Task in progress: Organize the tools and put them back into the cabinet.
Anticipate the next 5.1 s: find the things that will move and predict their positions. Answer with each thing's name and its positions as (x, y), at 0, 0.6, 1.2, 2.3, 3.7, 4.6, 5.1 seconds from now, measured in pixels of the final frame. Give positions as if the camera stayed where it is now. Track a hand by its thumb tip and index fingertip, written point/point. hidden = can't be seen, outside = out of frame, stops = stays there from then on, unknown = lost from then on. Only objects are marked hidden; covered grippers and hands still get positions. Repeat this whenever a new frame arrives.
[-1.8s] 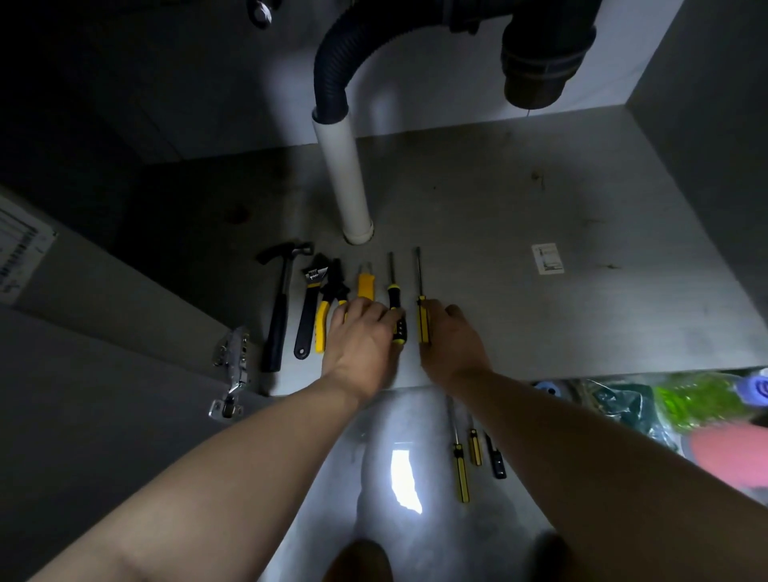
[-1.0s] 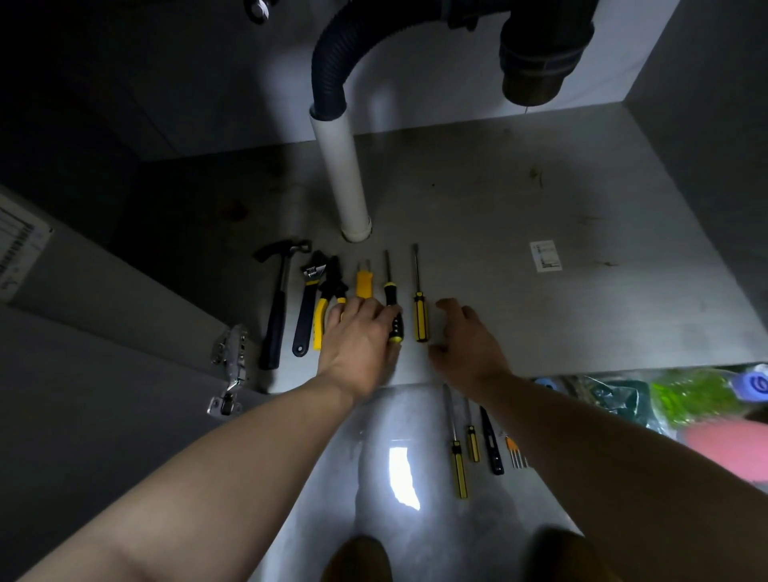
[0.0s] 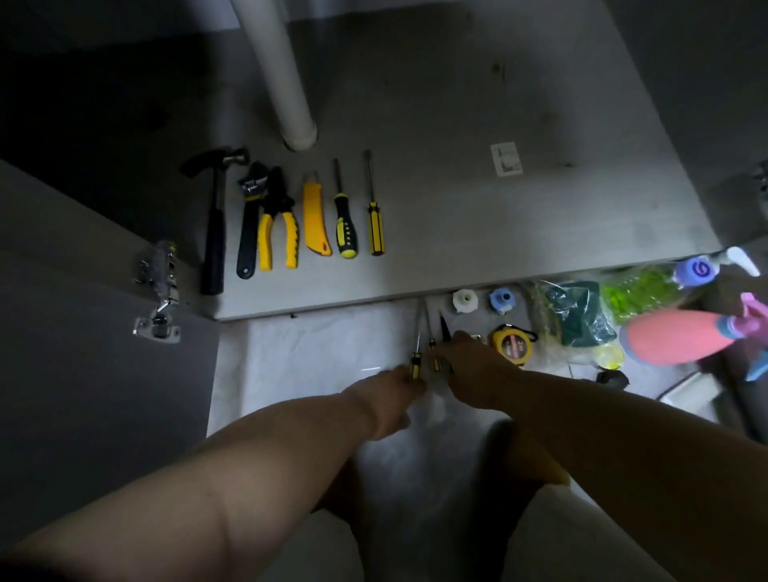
long yellow-black Phillips screwdriver: (416, 358) (382, 360) (399, 354) (395, 195) (401, 197) stops
small yellow-black screwdriver: (433, 348) (421, 354) (472, 301) (433, 201) stops
black pointed tester pen: (445, 329) (445, 329) (445, 329) (445, 329) (445, 329) (453, 349) (413, 346)
hex key set in orange holder: (475, 358) (475, 358) (475, 358) (475, 358) (475, 358) (475, 353) (485, 326)
left hand: (407, 417)/(422, 384) (373, 397)/(382, 390) (409, 361)/(417, 346) (402, 251)/(415, 223) (400, 272)/(417, 226) (447, 386)/(474, 347) (405, 390)/(412, 372)
right hand: (452, 371)/(433, 350) (428, 384)/(420, 380) (467, 331)/(466, 328) (440, 244)/(436, 231) (431, 258)/(428, 222) (497, 383)/(493, 349) (484, 368)/(474, 334)

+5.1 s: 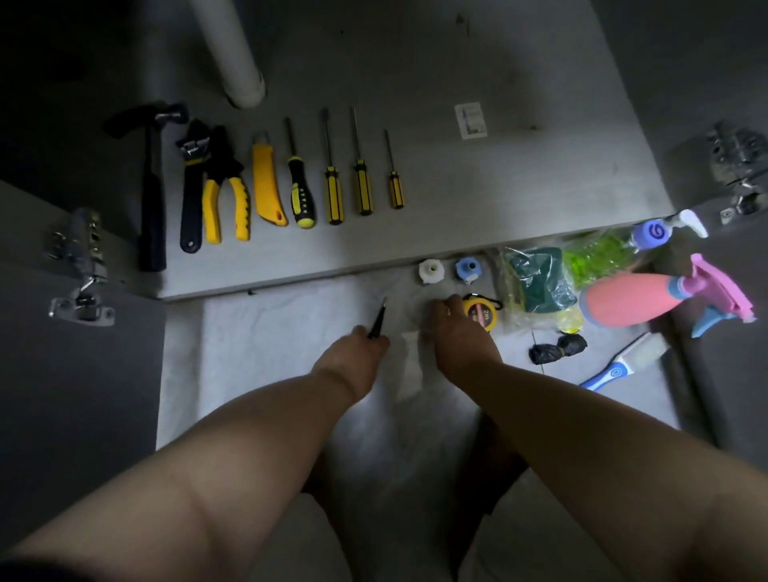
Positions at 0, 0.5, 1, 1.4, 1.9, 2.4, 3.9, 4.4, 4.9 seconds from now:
black pointed tester pen: (379, 319) (386, 315) (378, 191) (423, 166) (420, 167) stops
hex key set in orange holder: (447, 297) (456, 264) (468, 224) (478, 215) (470, 219) (451, 234) (348, 137) (340, 136) (367, 132)
yellow tape measure: (480, 313) (480, 313) (480, 313) (480, 313) (480, 313) (480, 313) (453, 112) (440, 105) (443, 102)
left hand: (373, 364)/(380, 345) (366, 358)/(383, 348) (387, 240)/(400, 223) (438, 197)/(442, 183) (435, 200)/(443, 179) (474, 216)/(471, 222) (339, 142)/(335, 116) (327, 142)/(320, 113) (349, 139)/(342, 117)
right hand: (451, 338)/(441, 305) (425, 379)/(417, 348) (492, 227)/(490, 239) (499, 208)/(500, 215) (487, 206)/(485, 207) (466, 240)/(474, 217) (446, 136)/(444, 92) (436, 121)/(442, 90) (382, 124)/(376, 129)

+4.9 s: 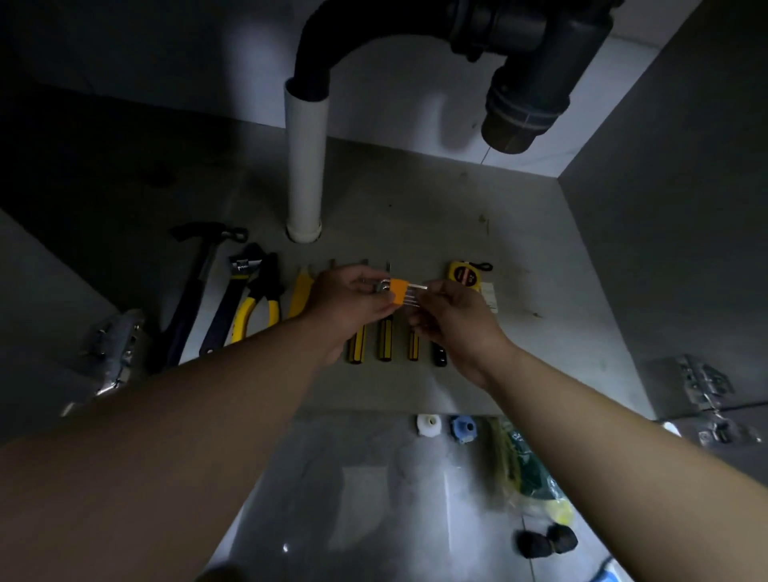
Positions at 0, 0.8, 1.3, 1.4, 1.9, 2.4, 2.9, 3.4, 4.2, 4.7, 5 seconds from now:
hex key set in orange holder: (401, 292) (423, 263) (423, 269) stops
white plastic tap adapter: (428, 425) (428, 425) (428, 425) (428, 425) (431, 425) (439, 426) (451, 427) (374, 329) (475, 358) (493, 363) (476, 363)
blue plastic tap adapter: (463, 428) (463, 428) (463, 428) (463, 428) (464, 429) (444, 480) (497, 357) (470, 319) stops
left hand: (391, 301)/(388, 280) (352, 301)/(368, 294) (420, 379)/(431, 386) (431, 434)/(438, 440) (404, 477)/(449, 434) (398, 463)/(424, 450) (470, 435)/(468, 419) (386, 325)/(379, 325) (503, 348)/(484, 346) (449, 365)/(455, 359) (414, 361)/(422, 360)
right hand: (420, 295)/(414, 297) (427, 275)/(442, 270) (481, 382)/(467, 386) (486, 457)/(477, 465) (476, 468)/(466, 420) (456, 478)/(446, 468) (519, 364)/(513, 358) (485, 314)/(481, 316) (467, 374)/(481, 353) (483, 369)/(502, 367) (474, 364)/(490, 367)

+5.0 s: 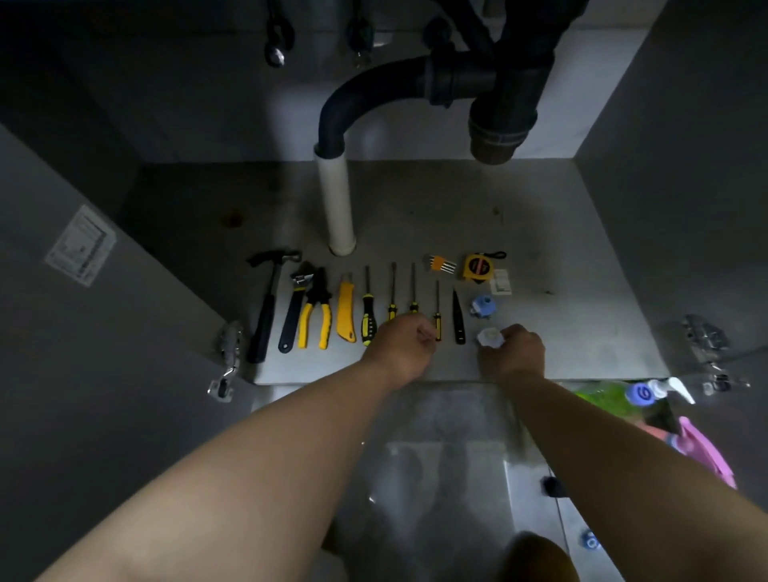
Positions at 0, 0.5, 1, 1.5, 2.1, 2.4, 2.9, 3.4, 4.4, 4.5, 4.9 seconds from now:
blue and white scrub brush: (590, 539) (590, 539) (590, 539) (590, 539) (633, 519) (636, 536) (625, 447) (514, 305) (513, 313) stops
black bundled cord: (553, 487) (553, 487) (553, 487) (553, 487) (553, 487) (553, 487) (553, 487) (553, 487) (585, 487) (582, 485) (569, 491)
left hand: (428, 340)/(436, 339) (448, 345)/(460, 348) (713, 505)/(719, 511) (645, 548)/(660, 567) (547, 489)/(559, 490) (544, 470)/(550, 473) (526, 403)/(528, 403) (450, 367)/(452, 373) (556, 512)/(567, 509) (556, 524)/(571, 514) (551, 519)/(561, 495)
right hand: (485, 339)/(501, 341) (502, 363)/(519, 348) outside outside (614, 542)/(613, 523) (607, 562)/(612, 546) (624, 495)/(633, 488) (514, 337)/(521, 324) (702, 454)/(705, 436) (700, 444)/(711, 440) (686, 466)/(679, 443)

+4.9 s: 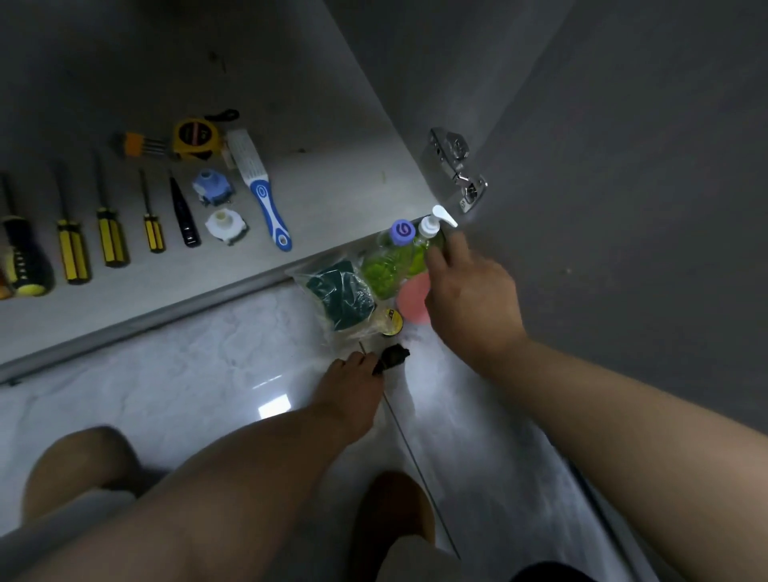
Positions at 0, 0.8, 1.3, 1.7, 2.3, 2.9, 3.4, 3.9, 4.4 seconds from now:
black bundled cord: (388, 359) (272, 360) (199, 186) (154, 221) (205, 203) (287, 206) (277, 205) stops
tape roll with yellow label: (389, 322) (390, 369) (320, 189) (274, 159) stops
pink spray bottle: (415, 299) (415, 299) (415, 299) (415, 299) (415, 299) (415, 299) (421, 294) (399, 308) (300, 292)
left hand: (366, 396)/(376, 367) (246, 354)/(264, 357) (167, 200)/(180, 186) (128, 239)/(135, 224) (203, 229)/(194, 225) (219, 252)/(209, 233) (306, 252)/(313, 238) (368, 329)/(368, 267) (324, 283)/(304, 255)
right hand: (453, 289)/(445, 270) (380, 378)/(400, 359) (306, 205)/(307, 173) (269, 167)/(279, 153) (202, 212)/(203, 229) (301, 219)/(310, 218) (436, 261)/(457, 248) (416, 267)/(430, 262) (396, 220)/(399, 197)

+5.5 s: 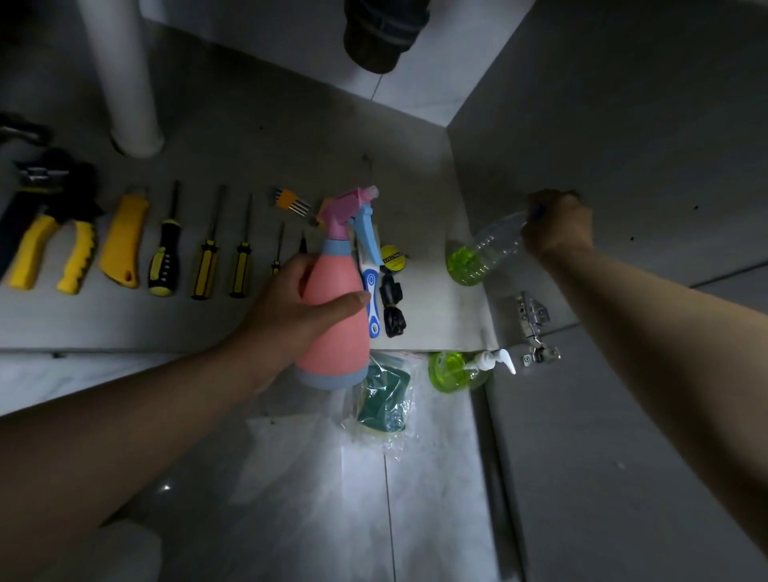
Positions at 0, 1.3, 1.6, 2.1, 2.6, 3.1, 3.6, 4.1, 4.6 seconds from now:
pink spray bottle: (336, 300) (451, 263) (445, 252) (450, 248) (450, 248) (450, 248) (450, 248) (452, 226) (454, 233)
clear bottle with purple cap: (492, 247) (522, 260) stops
green soap pump bottle: (463, 368) (463, 368) (463, 368) (463, 368) (471, 379) (503, 353) (485, 313) stops
left hand: (365, 294)/(345, 266) (364, 315)/(366, 289) (360, 329)/(371, 318) (377, 366)/(393, 358) (370, 397)/(390, 389) (377, 401)/(398, 396) (363, 365)/(383, 366) (353, 352)/(373, 348) (355, 403)/(360, 397)
right hand: (537, 216)/(528, 206) (465, 226)/(466, 250) (462, 219)/(463, 238) (475, 312)/(476, 313) (498, 368)/(493, 358) (549, 299)/(544, 294) (534, 220)/(547, 219) (489, 176)/(504, 186) (480, 225)/(488, 220)

